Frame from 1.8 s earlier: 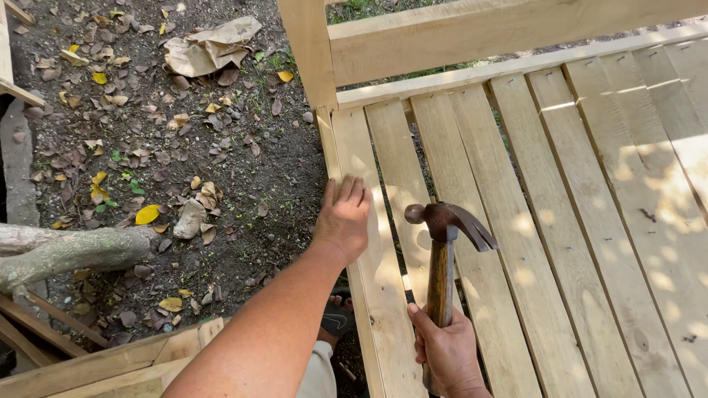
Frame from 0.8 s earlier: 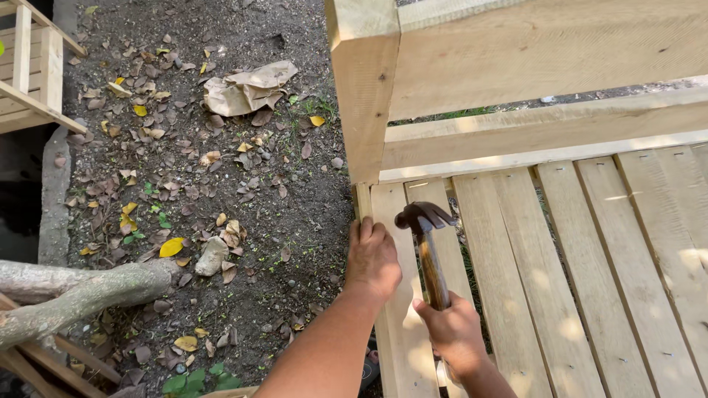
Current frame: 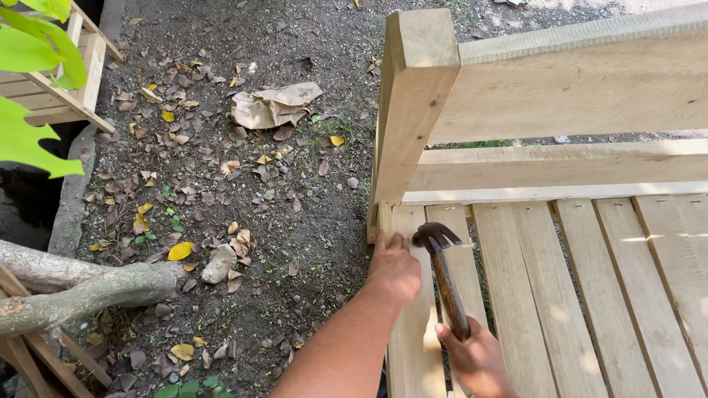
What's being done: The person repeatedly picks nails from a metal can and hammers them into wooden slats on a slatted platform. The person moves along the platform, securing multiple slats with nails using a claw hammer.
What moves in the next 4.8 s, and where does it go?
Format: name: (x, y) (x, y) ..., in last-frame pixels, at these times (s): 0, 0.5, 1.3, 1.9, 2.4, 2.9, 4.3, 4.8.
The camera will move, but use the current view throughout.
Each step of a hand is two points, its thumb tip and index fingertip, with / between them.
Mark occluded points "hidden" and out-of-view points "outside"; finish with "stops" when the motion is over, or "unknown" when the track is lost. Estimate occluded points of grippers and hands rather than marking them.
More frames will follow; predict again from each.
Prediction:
claw hammer with wooden handle: (442, 274) (447, 249) (443, 244) (446, 235) (451, 235) (435, 233) (438, 251) (437, 337)
left hand: (407, 276)/(407, 262) (402, 283)/(405, 270) (409, 269)/(409, 259) (406, 271)/(409, 257) (407, 271)/(409, 255) (409, 271)/(407, 259) (407, 273)/(407, 263) (422, 280)/(418, 264)
right hand: (438, 326)/(450, 331) (438, 293)/(449, 304) (438, 293)/(450, 297) (435, 284)/(446, 295) (433, 279)/(439, 287) (435, 290)/(442, 298) (435, 304)/(446, 317) outside

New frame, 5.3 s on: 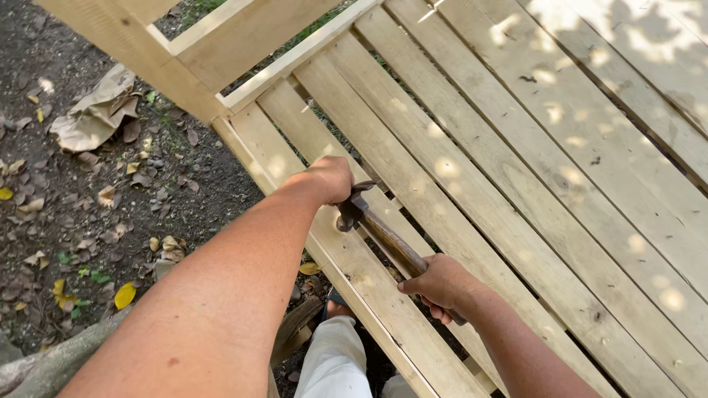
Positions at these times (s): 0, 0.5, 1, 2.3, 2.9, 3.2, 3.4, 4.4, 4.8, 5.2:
claw hammer with wooden handle: (383, 234) (429, 306) (451, 331) outside (500, 393) outside outside (482, 384) stops
left hand: (340, 190)/(344, 196) (395, 246)/(390, 256) (421, 269)/(414, 282) (419, 315)/(413, 306) (402, 299)/(396, 297) (405, 315)/(398, 314) (422, 339)/(416, 334) outside outside outside
right hand: (402, 291)/(416, 293) (445, 364)/(459, 370) (462, 388)/(475, 376) outside outside outside outside outside outside outside

